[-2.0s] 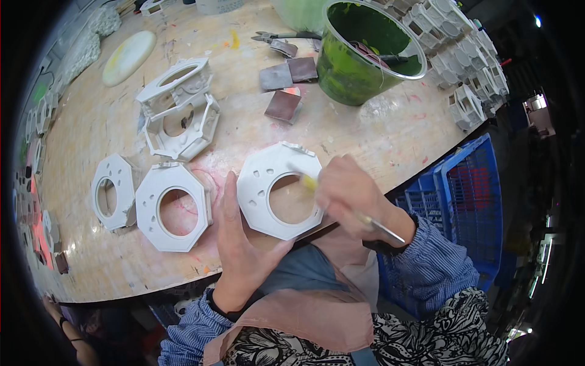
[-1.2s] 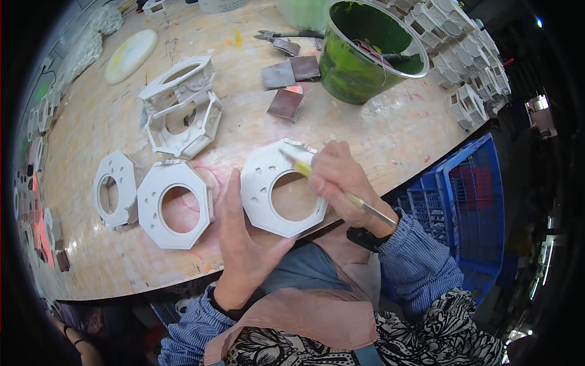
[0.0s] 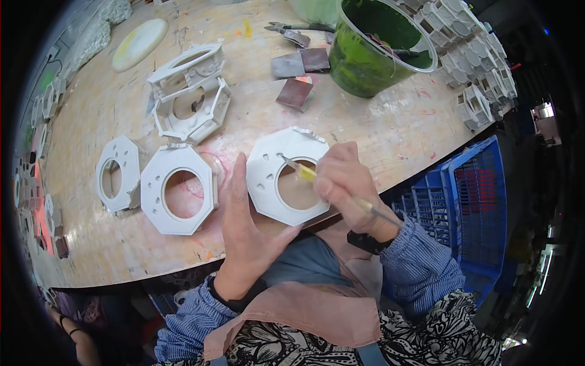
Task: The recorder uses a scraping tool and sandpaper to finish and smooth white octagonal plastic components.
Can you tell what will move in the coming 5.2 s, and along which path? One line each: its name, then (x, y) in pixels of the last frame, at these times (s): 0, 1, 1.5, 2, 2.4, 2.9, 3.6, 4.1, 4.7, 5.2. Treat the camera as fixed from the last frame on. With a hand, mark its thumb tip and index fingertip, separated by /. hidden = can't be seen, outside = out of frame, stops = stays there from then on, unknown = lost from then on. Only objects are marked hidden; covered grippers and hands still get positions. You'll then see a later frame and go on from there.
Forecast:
white octagonal plastic frame: (290, 176) (288, 176) (287, 176) (287, 177) (288, 176) (289, 175) (300, 172) stops
yellow-handled scraping knife: (341, 191) (340, 205) (331, 196) (329, 197) (324, 202) (325, 188) (339, 197) (335, 205) (331, 188) (333, 182)
right hand: (312, 205)/(315, 200) (317, 206)/(322, 205) (303, 200)/(306, 196) (294, 204)/(302, 200) (295, 197)/(299, 194) (297, 191)/(301, 186) (310, 194)/(322, 192) (307, 197)/(313, 192) (297, 201)/(305, 194) (302, 193)/(307, 189)

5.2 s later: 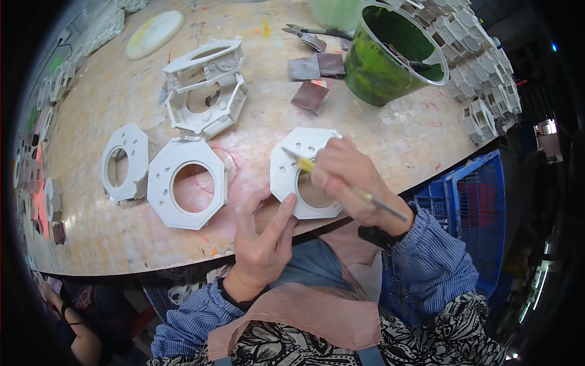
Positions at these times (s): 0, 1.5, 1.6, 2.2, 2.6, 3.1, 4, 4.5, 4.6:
white octagonal plastic frame: (309, 173) (308, 197) (307, 200) (304, 188) (311, 185) (293, 182) stops
yellow-handled scraping knife: (345, 185) (374, 189) (384, 183) (369, 194) (381, 191) (354, 192) (378, 205) (380, 201) (373, 215)
left hand: (282, 219)/(292, 196) (272, 202)/(270, 163) (272, 201)/(274, 162) (331, 227)/(281, 154) (322, 222)/(289, 156) (306, 218)/(277, 155) (317, 224)/(268, 153) (310, 222)/(277, 157) (309, 223)/(276, 159)
right hand: (315, 194)/(319, 190) (352, 183)/(348, 176) (369, 166)/(360, 163) (351, 180)/(346, 189) (364, 174)/(351, 185) (346, 173)/(330, 183) (370, 183)/(363, 206) (363, 187)/(355, 198) (360, 195)/(351, 205)

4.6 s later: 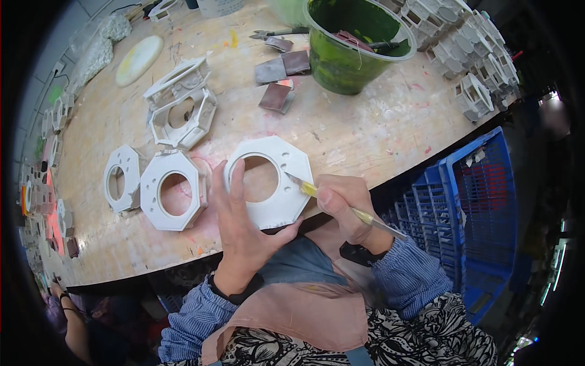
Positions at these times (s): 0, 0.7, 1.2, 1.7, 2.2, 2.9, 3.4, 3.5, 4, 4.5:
yellow-handled scraping knife: (346, 207) (358, 200) (356, 194) (361, 207) (367, 195) (363, 195) (365, 200) (356, 211) (358, 185) (355, 186)
right hand: (326, 187)/(325, 198) (337, 187)/(336, 198) (331, 180)/(337, 198) (337, 202)/(341, 213) (353, 184)/(357, 201) (343, 186)/(348, 196) (354, 187)/(355, 208) (340, 202)/(345, 213) (334, 171)/(343, 186) (330, 171)/(335, 184)

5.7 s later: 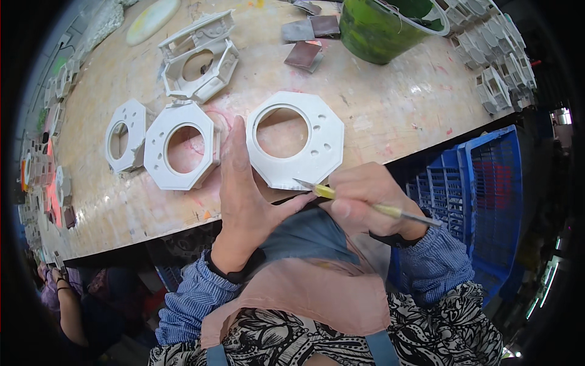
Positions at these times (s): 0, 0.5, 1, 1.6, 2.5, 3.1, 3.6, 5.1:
white octagonal plastic frame: (294, 140) (294, 142) (290, 137) (295, 103) (261, 127) (255, 124) (255, 124) (267, 130)
yellow-handled scraping knife: (367, 204) (379, 196) (395, 150) (392, 129) (375, 111) (357, 94) stops
folded brown sandpaper piece: (303, 56) (303, 56) (303, 56) (303, 56) (298, 57) (319, 93) (257, 173) (259, 145)
left hand: (304, 193)/(238, 120) (302, 192)/(236, 121) (293, 187)/(239, 124) (280, 168)/(338, 144) (267, 181)/(214, 114) (263, 190)/(209, 122) (234, 160)/(237, 153) (275, 172)/(218, 109)
right hand: (334, 209)/(345, 206) (350, 199)/(367, 196) (373, 135)/(388, 138) (377, 118)/(386, 113) (303, 68)/(313, 55) (326, 85)/(321, 98) (294, 145)/(293, 166) (270, 152)/(280, 155)

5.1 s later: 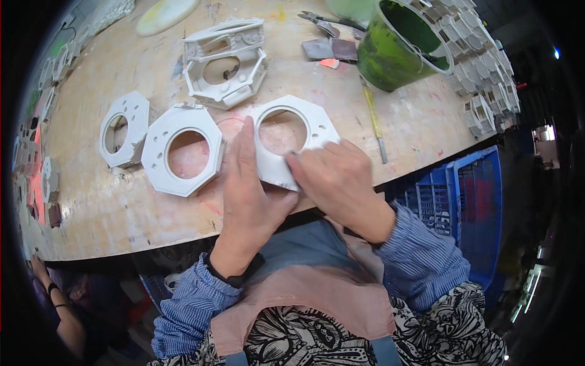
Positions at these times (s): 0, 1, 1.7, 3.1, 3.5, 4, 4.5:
folded brown sandpaper piece: (294, 156) (305, 177) (303, 166) (306, 173) (333, 131) (320, 164) (319, 154)
left hand: (295, 183)/(253, 115) (294, 182)/(249, 112) (293, 185)/(258, 111) (298, 183)/(261, 109) (296, 191)/(264, 116) (284, 195)/(276, 137) (290, 193)/(277, 144)
right hand: (297, 164)/(306, 168) (304, 185)/(305, 176) (301, 172)/(321, 173) (301, 175)/(317, 182) (324, 144)/(336, 150) (311, 161)/(327, 173) (305, 155)/(321, 171)

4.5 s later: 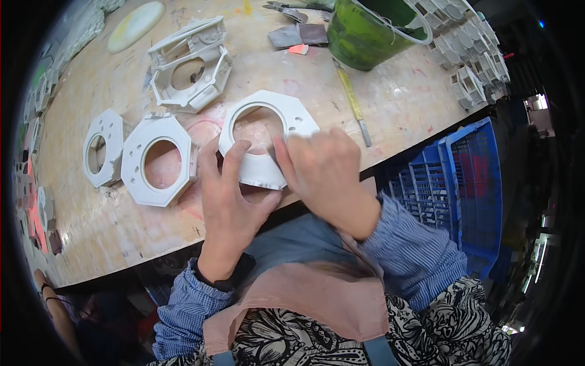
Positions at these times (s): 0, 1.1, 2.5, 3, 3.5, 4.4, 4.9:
white octagonal plastic frame: (269, 139) (269, 143) (267, 146) (266, 147) (271, 150) (268, 150) (264, 151)
folded brown sandpaper piece: (278, 146) (310, 138) (294, 145) (276, 102) (303, 144) (291, 93) (319, 101)
left hand: (269, 190)/(246, 142) (269, 194)/(247, 151) (271, 196)/(266, 153) (270, 200)/(266, 153) (276, 205)/(273, 155) (273, 205)/(267, 155) (269, 205)/(262, 155)
right hand: (275, 149)/(294, 163) (299, 141)/(320, 160) (292, 126)/(307, 135) (286, 108)/(292, 105) (303, 139)/(319, 148) (295, 94)/(307, 104) (318, 98)/(331, 111)

